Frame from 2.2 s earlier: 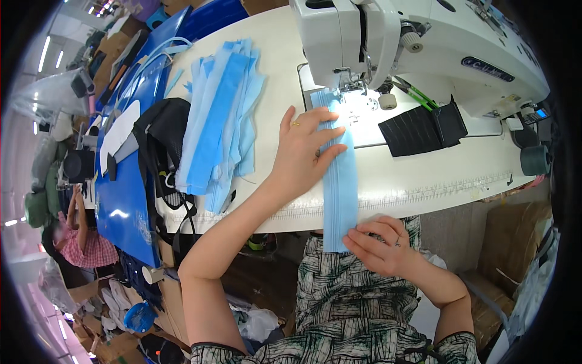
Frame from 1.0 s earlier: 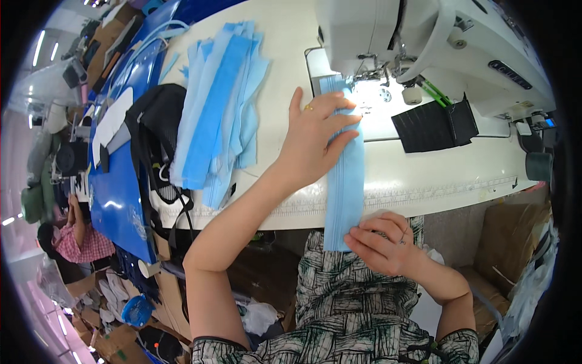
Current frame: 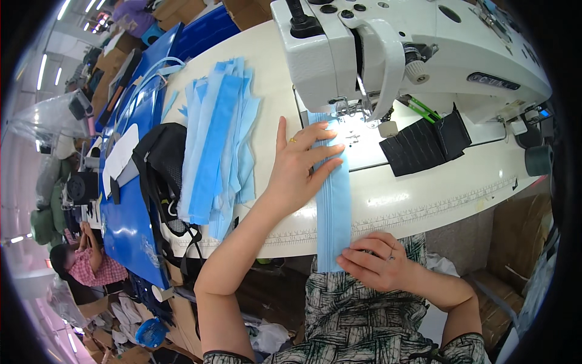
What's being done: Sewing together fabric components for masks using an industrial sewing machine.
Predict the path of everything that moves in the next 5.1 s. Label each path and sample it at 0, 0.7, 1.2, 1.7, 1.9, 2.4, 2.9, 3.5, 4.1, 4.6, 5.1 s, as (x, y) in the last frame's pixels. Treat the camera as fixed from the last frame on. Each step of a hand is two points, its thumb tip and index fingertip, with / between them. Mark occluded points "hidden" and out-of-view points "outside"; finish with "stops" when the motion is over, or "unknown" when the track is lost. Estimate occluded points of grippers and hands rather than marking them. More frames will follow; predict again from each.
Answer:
light blue fabric strip with zipper: (334, 194) (339, 184) (340, 170) (337, 151) (335, 143) (326, 125) (325, 121) (331, 130) (329, 137) (328, 126) (279, 46)
left hand: (335, 164)/(341, 151) (337, 162)/(343, 149) (339, 168)/(348, 157) (341, 171)/(347, 162) (340, 170)/(345, 160) (340, 171)/(346, 158) (340, 177)/(345, 167) (336, 160)/(336, 155) (339, 161)/(335, 155) (331, 142)/(332, 138) (322, 133)/(325, 126)
right hand: (354, 267)/(345, 259) (364, 259)/(353, 250) (364, 249)/(355, 237) (360, 231)/(352, 219) (359, 222)/(351, 211) (354, 207)/(352, 193) (355, 202)/(356, 180) (356, 194)/(360, 180) (358, 177)/(361, 173) (355, 168)/(360, 158) (353, 169)/(360, 159)

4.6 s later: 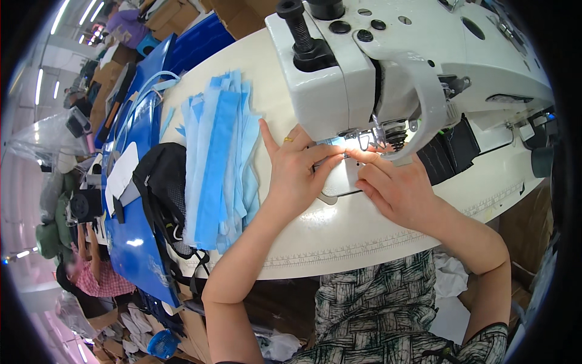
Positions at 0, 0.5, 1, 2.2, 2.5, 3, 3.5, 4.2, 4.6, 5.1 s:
light blue fabric strip with zipper: (334, 142) (277, 57) (295, 77) (262, 95) (237, 100) (246, 102) (249, 113) (262, 125) (229, 171) (251, 296)
green thread snips: (430, 123) (430, 123) (430, 123) (430, 123) (430, 123) (424, 122) (331, 180) (352, 187) (401, 189) (415, 192)
left hand: (337, 158)/(338, 154) (327, 149)/(330, 141) (331, 143)/(332, 132) (295, 138)/(297, 134) (267, 136)/(266, 129) (276, 145)/(273, 140) (275, 162)/(270, 162) (275, 188)/(271, 186) (176, 225)/(181, 215) (159, 237)/(171, 234)
right hand: (363, 185)/(368, 175) (361, 186)/(368, 176) (363, 186)/(374, 179) (366, 184)/(375, 179) (381, 173)/(388, 166) (432, 119)/(436, 115) (355, 179)/(355, 166) (353, 197)/(371, 191) (391, 198)/(411, 177) (331, 269)/(295, 255)

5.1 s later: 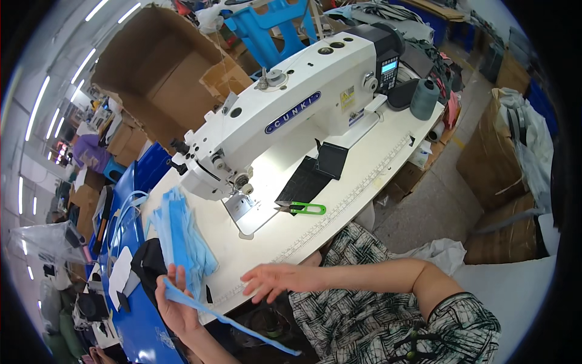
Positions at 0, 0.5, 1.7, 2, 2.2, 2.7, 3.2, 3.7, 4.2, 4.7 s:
light blue fabric strip with zipper: (227, 321) (239, 286) (259, 263) (275, 250) (275, 253) (274, 255) (272, 243) (269, 238) stops
left hand: (155, 285)/(162, 281) (169, 269)/(186, 253) (217, 229)/(216, 228) (243, 211)/(238, 211) (245, 221)/(245, 216) (250, 225)/(250, 218) (251, 215)/(252, 208) (241, 207)/(239, 202) (252, 212)/(252, 208) (254, 212)/(254, 211)
right hand: (257, 272)/(243, 279) (266, 274)/(252, 288) (296, 274)/(289, 261) (325, 274)/(301, 270) (324, 277)/(304, 279) (317, 283)/(302, 280) (315, 275)/(299, 271) (317, 269)/(297, 263) (317, 269)/(296, 259) (318, 269)/(296, 258)

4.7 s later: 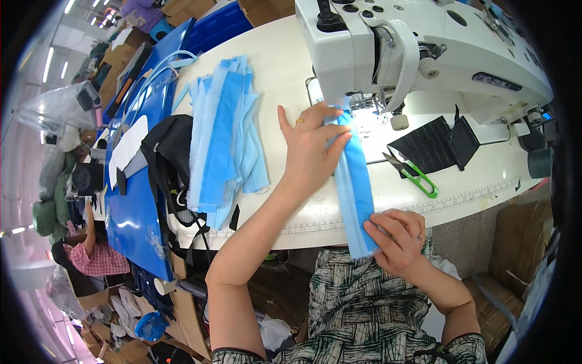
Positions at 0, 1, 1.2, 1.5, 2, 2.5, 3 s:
light blue fabric strip with zipper: (355, 182) (351, 167) (350, 156) (346, 146) (344, 128) (341, 115) (341, 117)
left hand: (346, 138)/(346, 135) (353, 152)/(352, 150) (353, 151)/(353, 147) (350, 149)/(351, 144) (352, 151)/(353, 146) (353, 154)/(354, 149) (351, 154)/(352, 151)
right hand: (379, 246)/(369, 224) (379, 237)/(368, 218) (377, 230)/(367, 212) (368, 225)/(360, 206) (369, 205)/(363, 188) (364, 196)/(364, 175) (359, 188)/(363, 163)

